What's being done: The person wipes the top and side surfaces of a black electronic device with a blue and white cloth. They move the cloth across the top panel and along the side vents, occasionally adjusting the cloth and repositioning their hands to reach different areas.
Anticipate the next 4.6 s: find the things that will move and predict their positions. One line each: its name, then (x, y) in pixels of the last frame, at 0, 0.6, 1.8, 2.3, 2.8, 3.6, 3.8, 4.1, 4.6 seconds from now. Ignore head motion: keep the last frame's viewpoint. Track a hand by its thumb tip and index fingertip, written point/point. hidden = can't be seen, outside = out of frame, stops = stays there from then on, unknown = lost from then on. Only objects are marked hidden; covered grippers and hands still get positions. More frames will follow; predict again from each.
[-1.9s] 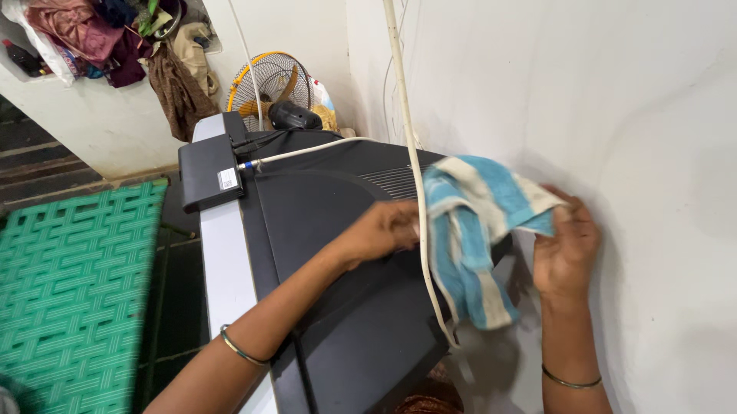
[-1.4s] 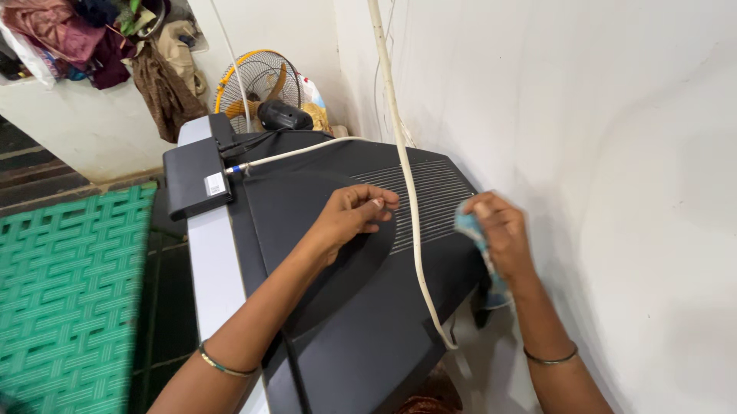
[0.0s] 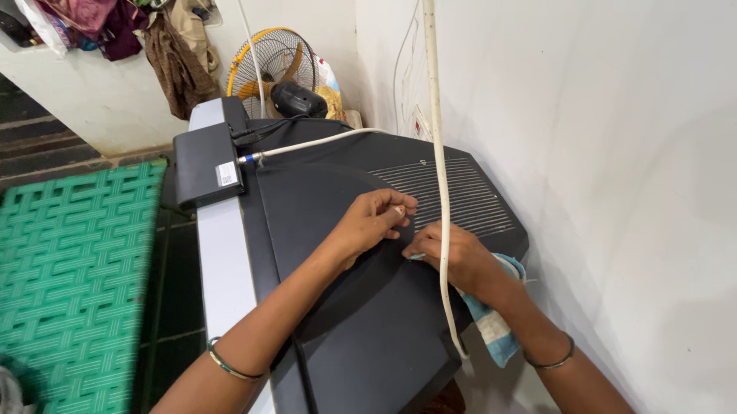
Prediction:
blue and white striped cloth: (493, 316) (475, 321) (476, 312) (518, 269) (520, 272) (519, 272) (517, 272) (505, 289) (484, 301)
right hand: (415, 260)/(408, 254) (414, 259)/(413, 250) (421, 251)/(418, 247) (519, 211)/(510, 213) (533, 220)/(522, 217) (529, 227)/(510, 219) (518, 227)/(501, 222) (483, 233)/(478, 228) (439, 243)/(435, 241)

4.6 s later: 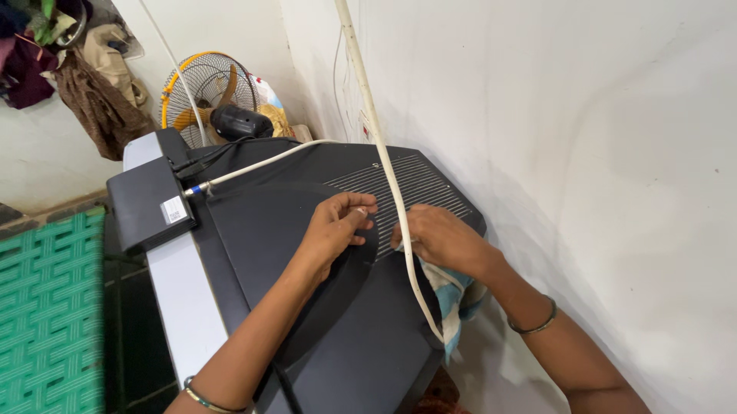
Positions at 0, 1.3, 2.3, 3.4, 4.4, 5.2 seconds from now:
blue and white striped cloth: (450, 293) (476, 260) (477, 262) (444, 282) (477, 257) (467, 278)
right hand: (399, 245)/(396, 243) (478, 206)/(466, 203) (452, 214)/(444, 211) (392, 233)/(389, 224) (465, 200)/(455, 197) (424, 219)/(412, 216)

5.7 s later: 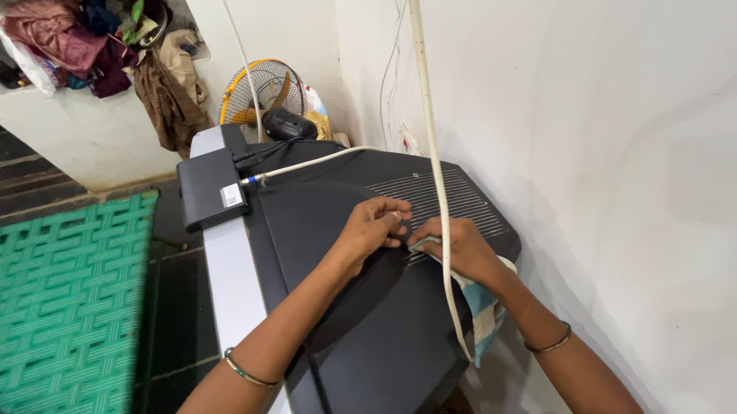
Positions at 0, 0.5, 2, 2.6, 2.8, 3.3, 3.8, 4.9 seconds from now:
blue and white striped cloth: (481, 301) (480, 292) (507, 274) (487, 285) (479, 295) (493, 278) (503, 261) (481, 281)
left hand: (398, 216)/(408, 210) (398, 215)/(408, 208) (394, 216)/(405, 211) (392, 215)/(402, 209) (392, 214)/(401, 210) (392, 215)/(402, 209) (372, 206)/(382, 199) (376, 228)/(365, 197)
right hand: (421, 247)/(415, 239) (440, 233)/(438, 221) (477, 223)/(470, 218) (428, 236)/(423, 232) (416, 243)/(414, 238) (462, 214)/(457, 204) (479, 215)/(471, 208) (431, 215)/(426, 207)

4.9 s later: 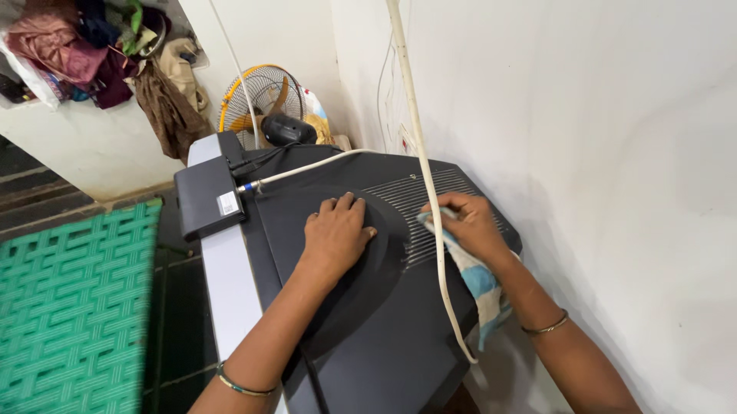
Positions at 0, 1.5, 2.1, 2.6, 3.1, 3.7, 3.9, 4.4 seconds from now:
blue and white striped cloth: (478, 282) (452, 265) (425, 249) (472, 215) (451, 271) (435, 257) (454, 273) (425, 245)
left hand: (372, 232)/(360, 200) (403, 208)/(391, 185) (373, 188)/(375, 187) (375, 206)/(387, 186) (377, 237)/(361, 193) (380, 242)/(368, 201) (378, 239)/(368, 201) (376, 237)/(351, 197)
right hand: (426, 217)/(421, 209) (448, 122)/(442, 159) (414, 215)/(409, 187) (504, 160)/(483, 144) (413, 251)/(403, 233) (433, 258)/(420, 232) (436, 267)/(426, 251) (410, 245)/(410, 205)

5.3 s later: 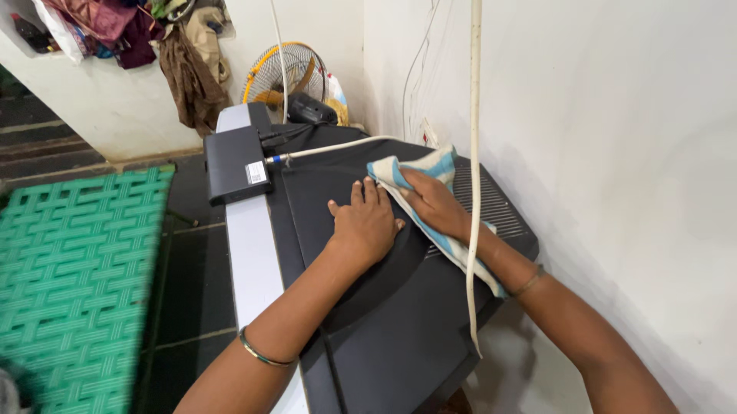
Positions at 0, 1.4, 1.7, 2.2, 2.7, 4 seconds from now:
blue and white striped cloth: (435, 219) (456, 233) (449, 223) (484, 208) (460, 200) (472, 200)
right hand: (403, 193)/(396, 174) (407, 234)/(412, 195) (413, 202)/(416, 178) (452, 175)/(457, 165) (431, 177)/(433, 163) (449, 169)/(436, 159)

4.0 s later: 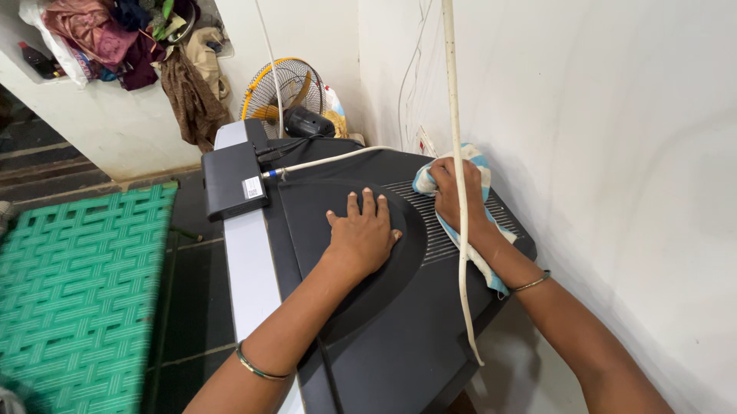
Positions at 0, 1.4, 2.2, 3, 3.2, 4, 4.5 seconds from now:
blue and white striped cloth: (470, 213) (452, 217) (482, 231) (509, 221) stops
left hand: (398, 235)/(379, 198) (393, 218)/(392, 212) (402, 212)/(396, 197) (416, 247)/(402, 200) (418, 248)/(403, 201) (418, 249)/(403, 202) (420, 254)/(386, 191)
right hand: (445, 182)/(432, 172) (482, 155)/(471, 166) (416, 189)/(413, 179) (426, 195)/(422, 186) (429, 192)/(426, 186) (427, 194)/(425, 190) (427, 197)/(417, 195)

